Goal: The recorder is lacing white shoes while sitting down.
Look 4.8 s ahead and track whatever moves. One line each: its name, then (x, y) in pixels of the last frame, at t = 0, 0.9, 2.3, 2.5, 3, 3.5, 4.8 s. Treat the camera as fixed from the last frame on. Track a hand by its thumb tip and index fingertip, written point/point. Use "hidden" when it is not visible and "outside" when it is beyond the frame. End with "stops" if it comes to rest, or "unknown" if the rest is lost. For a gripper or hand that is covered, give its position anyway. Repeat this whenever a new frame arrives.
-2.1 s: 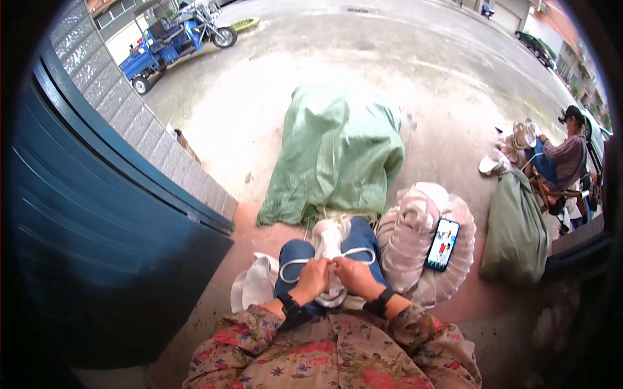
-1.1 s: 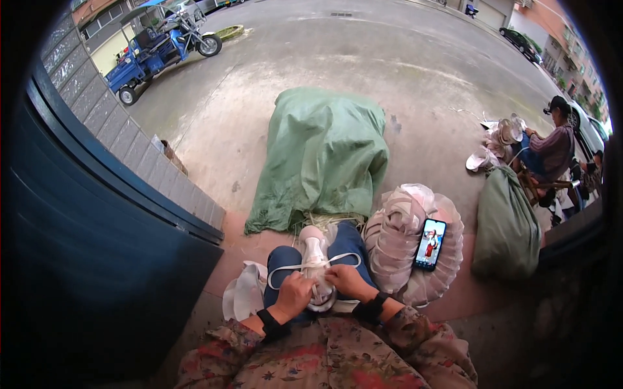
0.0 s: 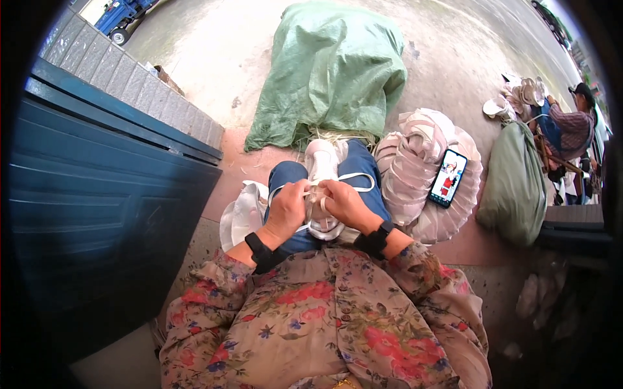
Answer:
white shoelace: (317, 185) (324, 194) (323, 192) (323, 192) (320, 191) (322, 190) (343, 170)
left hand: (304, 197)/(310, 186) (194, 198)/(193, 199) (306, 209)/(307, 206) (303, 207)/(302, 206) (302, 200)/(298, 202) (309, 203)/(302, 203) (336, 174)/(333, 172)
right hand: (326, 196)/(324, 186) (420, 208)/(421, 199) (350, 205)/(348, 203) (348, 199)/(346, 196) stops

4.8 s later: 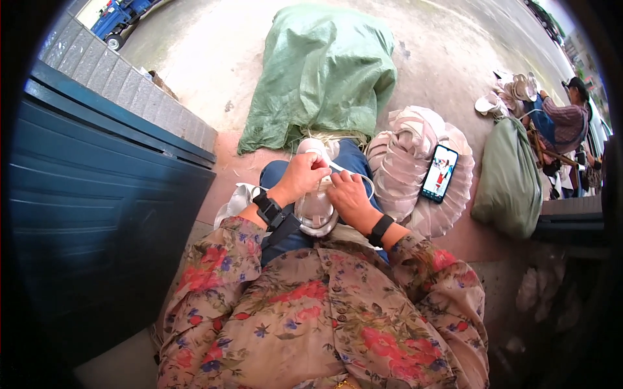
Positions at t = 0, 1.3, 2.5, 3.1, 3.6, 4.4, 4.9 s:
white shoe upper: (315, 194) (316, 194) (317, 183) (322, 163) (307, 183) (317, 190) (317, 190)
white shoelace: (333, 167) (332, 196) (308, 188) (312, 189) (316, 190) (315, 188) (317, 195)
left hand: (326, 172)/(323, 170) (355, 176)/(356, 172) (300, 190)/(299, 186) (317, 187)/(312, 188) (302, 197)/(297, 195) (224, 125)/(234, 128) (290, 193)/(293, 195)
right hand: (336, 198)/(335, 195) (336, 231)/(351, 234) (318, 201)/(316, 209) (286, 184)/(290, 184) (412, 160)/(410, 165) (446, 122)/(442, 133) (346, 202)/(347, 204)

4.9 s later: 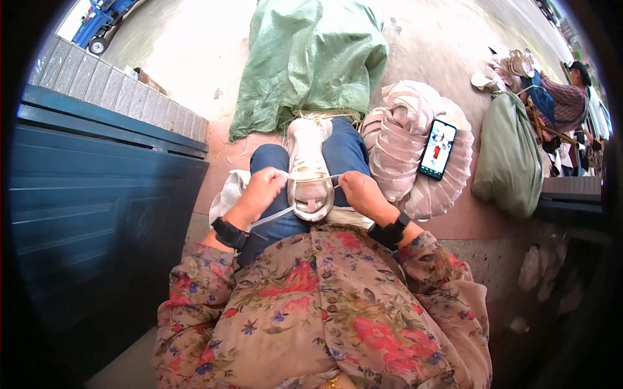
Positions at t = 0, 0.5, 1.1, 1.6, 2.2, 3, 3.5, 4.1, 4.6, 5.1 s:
white shoe upper: (310, 172) (310, 172) (307, 172) (308, 171) (306, 169) (290, 184) (290, 184) (290, 184) hidden hidden
white shoe upper: (229, 197) (229, 197) (229, 197) (229, 197) (229, 197) (239, 208) (207, 193) (242, 157) (314, 182) (311, 179)
white shoe upper: hidden hidden hidden hidden hidden hidden hidden (241, 175) (197, 201) (229, 216)
left hand: (283, 177)/(286, 179) (280, 189)/(282, 189) (284, 188)/(282, 190) (294, 191)/(287, 189) (297, 187)/(296, 184) (228, 193)/(226, 185) (187, 178)/(181, 183) (224, 162)/(231, 169) (243, 210)/(235, 220) (293, 196)/(282, 198)
right hand: (341, 182)/(343, 185) (339, 181)/(339, 180) (333, 179)/(336, 179) (331, 186)/(337, 186) (332, 183)/(331, 182) (383, 157)/(382, 152) (342, 159)/(341, 153) (245, 153)/(239, 139) (343, 196)/(334, 184) (331, 204)/(339, 188)

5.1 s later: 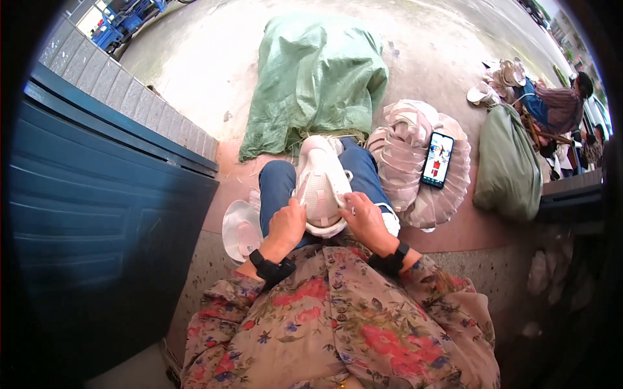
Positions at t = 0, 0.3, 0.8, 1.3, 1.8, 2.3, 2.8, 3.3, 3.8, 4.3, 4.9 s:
white shoelace: hidden hidden hidden (347, 171) (339, 185) (338, 181) (334, 181) (321, 175) (320, 175) (320, 175) (312, 171)
left hand: (305, 207)/(294, 209) (307, 207)/(298, 209) (306, 207)/(299, 208) (353, 192)/(350, 182) (333, 189)/(337, 195) (339, 187)/(339, 197) (335, 188)/(336, 192) (315, 180)/(310, 176) stops
right hand: (341, 212)/(348, 197) (339, 208)/(343, 197) (364, 215)/(359, 206) (357, 166)/(355, 158) (337, 199)/(338, 198) (338, 163)/(334, 169) (334, 163)/(326, 167) (332, 173)/(331, 174) (328, 174)/(329, 175) (325, 175)/(328, 176) (319, 175)/(313, 169)

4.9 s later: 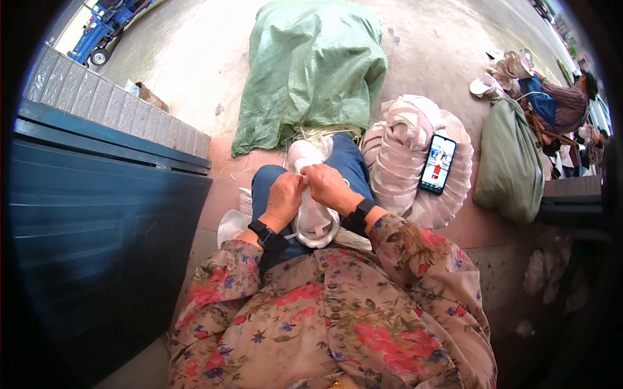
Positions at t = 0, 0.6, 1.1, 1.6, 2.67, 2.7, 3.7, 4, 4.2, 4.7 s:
white shoelace: (303, 177) (312, 183) (311, 193) (318, 181) (309, 182) (308, 182) (313, 185) (311, 184) (297, 188) (299, 176)
left hand: (303, 184)/(300, 180) (149, 186)/(150, 191) (70, 214)/(72, 209) (299, 183)/(301, 185) (295, 182)/(297, 180) (295, 182)/(297, 180) (288, 208)/(290, 205) (293, 200)/(295, 199) (289, 195)/(291, 201) (291, 186)/(290, 189)
right hand: (310, 181)/(303, 175) (368, 203)/(367, 199) (567, 211)/(569, 200) (340, 192)/(336, 192) (321, 193)/(326, 188) (321, 192)/(327, 187) (323, 222)/(322, 220) (325, 171)/(327, 171) (305, 189)/(307, 179) (306, 178)/(312, 176)

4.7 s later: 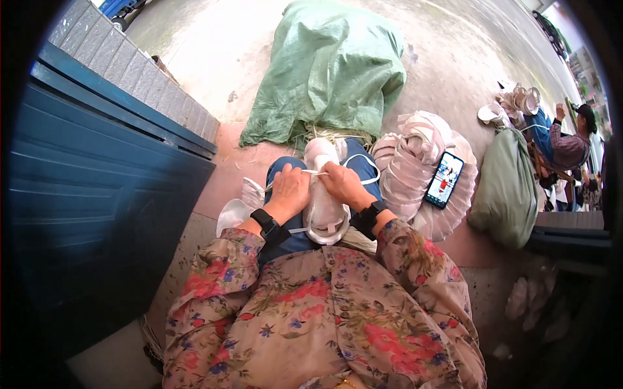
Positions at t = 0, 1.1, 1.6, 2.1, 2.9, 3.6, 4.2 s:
white shoe upper: (325, 193) (330, 186) (326, 187) (347, 195) (337, 195) (329, 195) (329, 197)
white shoelace: (314, 172) (322, 179) (318, 179) (340, 183) (335, 179) (358, 165) (402, 140)
left hand: (306, 181)/(303, 183) (313, 194)/(305, 191) (305, 193)/(309, 189) (340, 203)/(342, 199) (331, 186)/(330, 184) (318, 178)/(316, 178) (339, 171)/(334, 164)
right hand: (321, 174)/(327, 174) (316, 189)/(320, 192) (310, 195)/(310, 193) (352, 193)/(344, 200) (341, 178)/(330, 179) (499, 56)/(479, 42) (541, 41)/(525, 29)

